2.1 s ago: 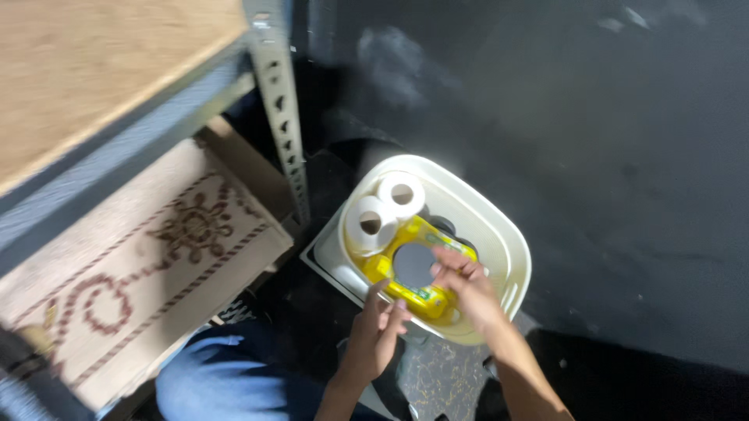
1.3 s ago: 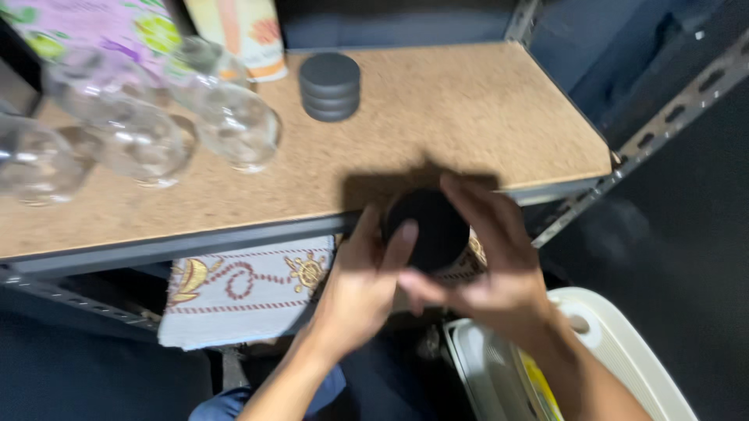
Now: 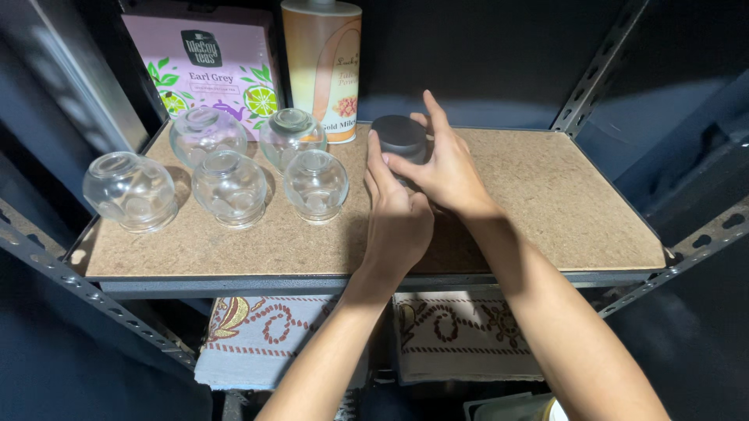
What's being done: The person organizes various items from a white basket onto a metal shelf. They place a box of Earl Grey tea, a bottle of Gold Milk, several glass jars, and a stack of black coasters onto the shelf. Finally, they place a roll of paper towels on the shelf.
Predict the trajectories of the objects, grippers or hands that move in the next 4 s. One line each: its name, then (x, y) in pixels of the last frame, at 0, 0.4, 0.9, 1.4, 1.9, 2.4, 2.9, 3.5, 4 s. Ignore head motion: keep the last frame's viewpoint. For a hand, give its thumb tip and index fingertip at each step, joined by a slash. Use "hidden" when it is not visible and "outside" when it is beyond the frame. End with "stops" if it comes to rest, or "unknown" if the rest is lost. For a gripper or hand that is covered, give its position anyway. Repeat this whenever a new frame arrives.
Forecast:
left hand: (409, 208)/(373, 135) (409, 207)/(366, 133) (417, 204)/(370, 134) (411, 200)/(367, 133) (415, 208)/(365, 141) (414, 212)/(428, 161) outside outside outside
right hand: (385, 161)/(429, 92) (381, 179)/(428, 97) (386, 167)/(430, 99) (389, 159)/(428, 101) (389, 173)/(436, 104) (479, 312)/(503, 233) outside outside outside

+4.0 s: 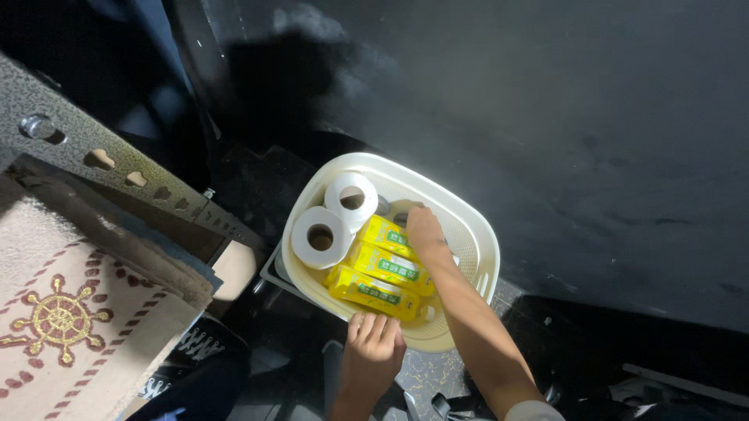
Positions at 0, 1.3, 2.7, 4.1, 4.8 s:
round black stone coaster: (404, 219) (299, 282) hidden hidden hidden
left hand: (396, 327)/(394, 337) outside/(230, 370) unknown
right hand: (419, 223)/(413, 228) (329, 297)/(320, 257) unknown

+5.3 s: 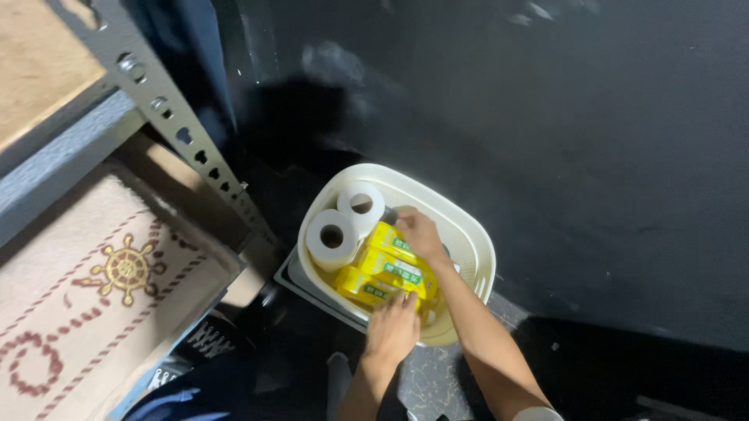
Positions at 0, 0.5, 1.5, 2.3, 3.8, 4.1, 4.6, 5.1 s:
round black stone coaster: (391, 216) (389, 217) (394, 257) outside outside outside outside outside
left hand: (414, 316)/(413, 295) (415, 321)/(411, 312) (371, 314)/(375, 296) outside outside outside outside outside
right hand: (400, 221)/(394, 214) (385, 223)/(382, 217) (414, 270)/(410, 262) outside/(56, 408) outside outside outside outside

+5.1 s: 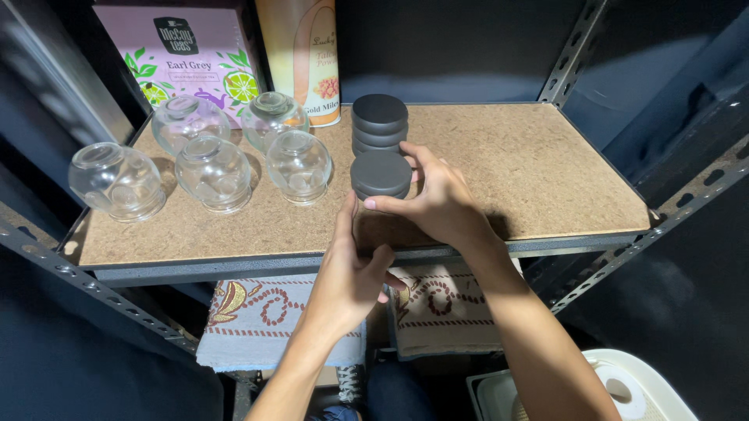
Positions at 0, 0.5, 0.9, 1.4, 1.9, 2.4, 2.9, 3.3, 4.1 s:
round black stone coaster: hidden hidden hidden outside outside outside outside (476, 409) (385, 152)
left hand: (389, 250)/(355, 201) (408, 302)/(379, 237) outside outside outside outside outside (459, 407)/(456, 379) (376, 218)/(345, 177)
right hand: (367, 205)/(402, 148) (418, 269)/(463, 200) outside/(518, 410) outside outside outside outside outside/(501, 380) (374, 185)/(409, 134)

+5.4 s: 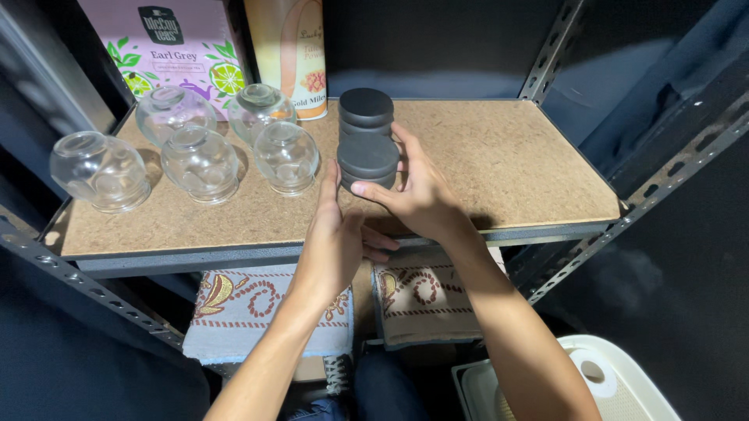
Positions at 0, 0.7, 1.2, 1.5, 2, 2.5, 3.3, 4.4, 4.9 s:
round black stone coaster: hidden hidden hidden outside outside outside (414, 228) (371, 144) (373, 145)
left hand: (360, 210)/(333, 168) (492, 391)/(510, 368) outside outside outside outside (376, 216)/(373, 219) (357, 209)/(333, 144) (358, 209)/(333, 148)
right hand: (349, 189)/(389, 126) (472, 404)/(466, 375) outside outside outside outside (404, 278)/(436, 198) (353, 181)/(388, 111) (365, 176)/(399, 114)

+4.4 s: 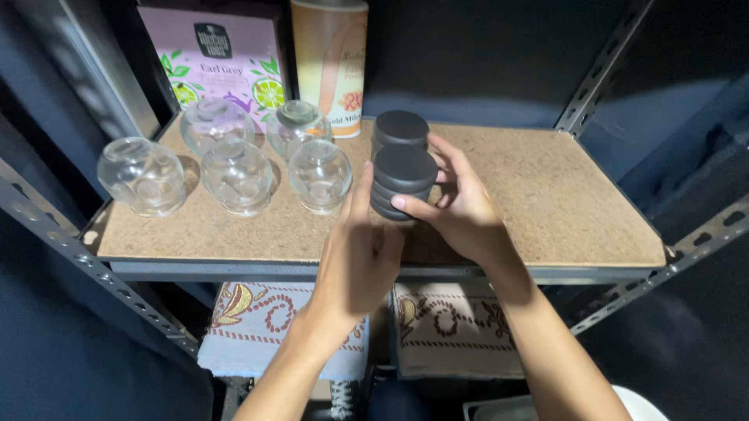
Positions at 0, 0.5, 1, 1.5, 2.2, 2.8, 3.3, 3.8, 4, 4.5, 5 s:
left hand: (388, 232)/(368, 164) (389, 232)/(368, 168) (385, 231)/(365, 174) (441, 342)/(450, 328) outside outside outside outside (384, 417)/(412, 419) outside outside
right hand: (384, 202)/(424, 135) (397, 198)/(435, 138) (388, 224)/(446, 124) (457, 317)/(493, 279) outside outside outside outside/(433, 395) outside/(460, 386) outside/(449, 406) outside

